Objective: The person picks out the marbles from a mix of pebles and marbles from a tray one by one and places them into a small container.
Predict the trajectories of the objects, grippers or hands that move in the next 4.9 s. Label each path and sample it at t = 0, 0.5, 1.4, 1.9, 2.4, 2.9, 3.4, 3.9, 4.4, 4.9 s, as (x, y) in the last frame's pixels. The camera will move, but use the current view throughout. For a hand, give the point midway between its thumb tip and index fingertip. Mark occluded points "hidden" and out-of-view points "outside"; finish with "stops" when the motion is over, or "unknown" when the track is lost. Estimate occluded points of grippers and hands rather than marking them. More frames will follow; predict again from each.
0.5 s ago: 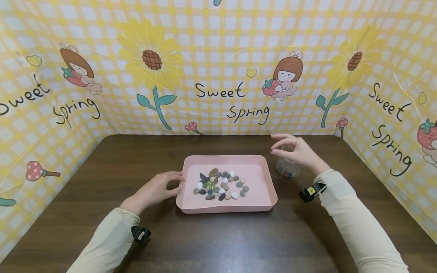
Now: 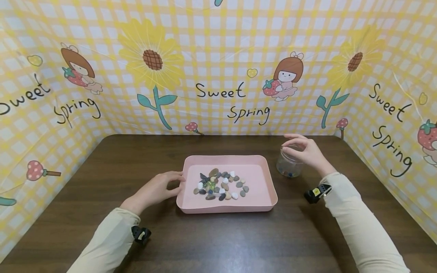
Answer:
right hand: (275, 147) (278, 147) (278, 150) (278, 147) (267, 141) (248, 143) (228, 154) (218, 160) (211, 169) (209, 176)

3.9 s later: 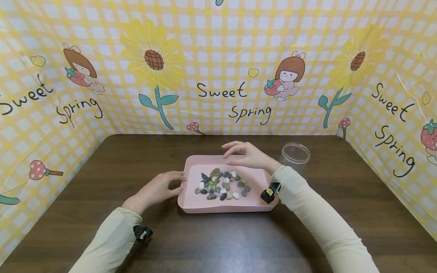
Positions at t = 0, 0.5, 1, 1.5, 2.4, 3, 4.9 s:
dark glass marble: (218, 180) (218, 180) (218, 180) (217, 181) (217, 181) (216, 175) (244, 159)
right hand: (219, 160) (212, 169) (210, 176) (210, 180) (210, 180) (210, 175) (237, 159)

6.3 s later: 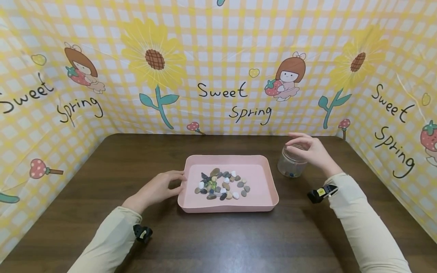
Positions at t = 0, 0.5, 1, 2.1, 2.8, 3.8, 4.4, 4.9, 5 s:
right hand: (278, 146) (285, 147) (291, 147) (283, 140) (247, 147) (216, 160) (208, 168) (207, 179) (207, 181)

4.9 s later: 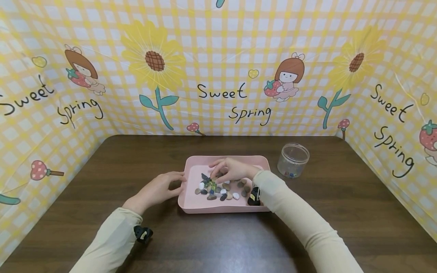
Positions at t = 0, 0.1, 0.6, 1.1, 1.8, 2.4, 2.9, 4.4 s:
green glass marble: (214, 184) (214, 184) (214, 184) (214, 183) (217, 176) (221, 172) (227, 169) (256, 157)
right hand: (207, 180) (207, 181) (208, 183) (208, 181) (211, 174) (216, 171) (221, 169) (249, 157)

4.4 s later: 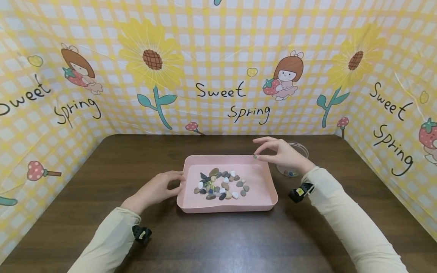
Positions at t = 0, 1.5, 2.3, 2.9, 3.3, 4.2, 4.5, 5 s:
green glass marble: (255, 156) (289, 146) (297, 147) hidden hidden hidden hidden hidden
right hand: (248, 156) (282, 146) (289, 146) (295, 147) (294, 144) (255, 142) (236, 149) (219, 157)

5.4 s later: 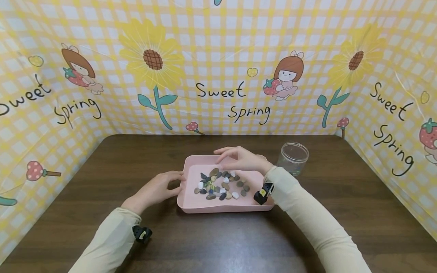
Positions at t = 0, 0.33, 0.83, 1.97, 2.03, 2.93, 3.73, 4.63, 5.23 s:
yellow glass marble: (210, 187) (210, 187) (210, 187) (211, 185) (211, 185) (218, 174) (224, 170) (241, 163) (257, 157)
right hand: (212, 165) (207, 173) (206, 183) (205, 182) (206, 181) (212, 174) (219, 169) (234, 163) (250, 157)

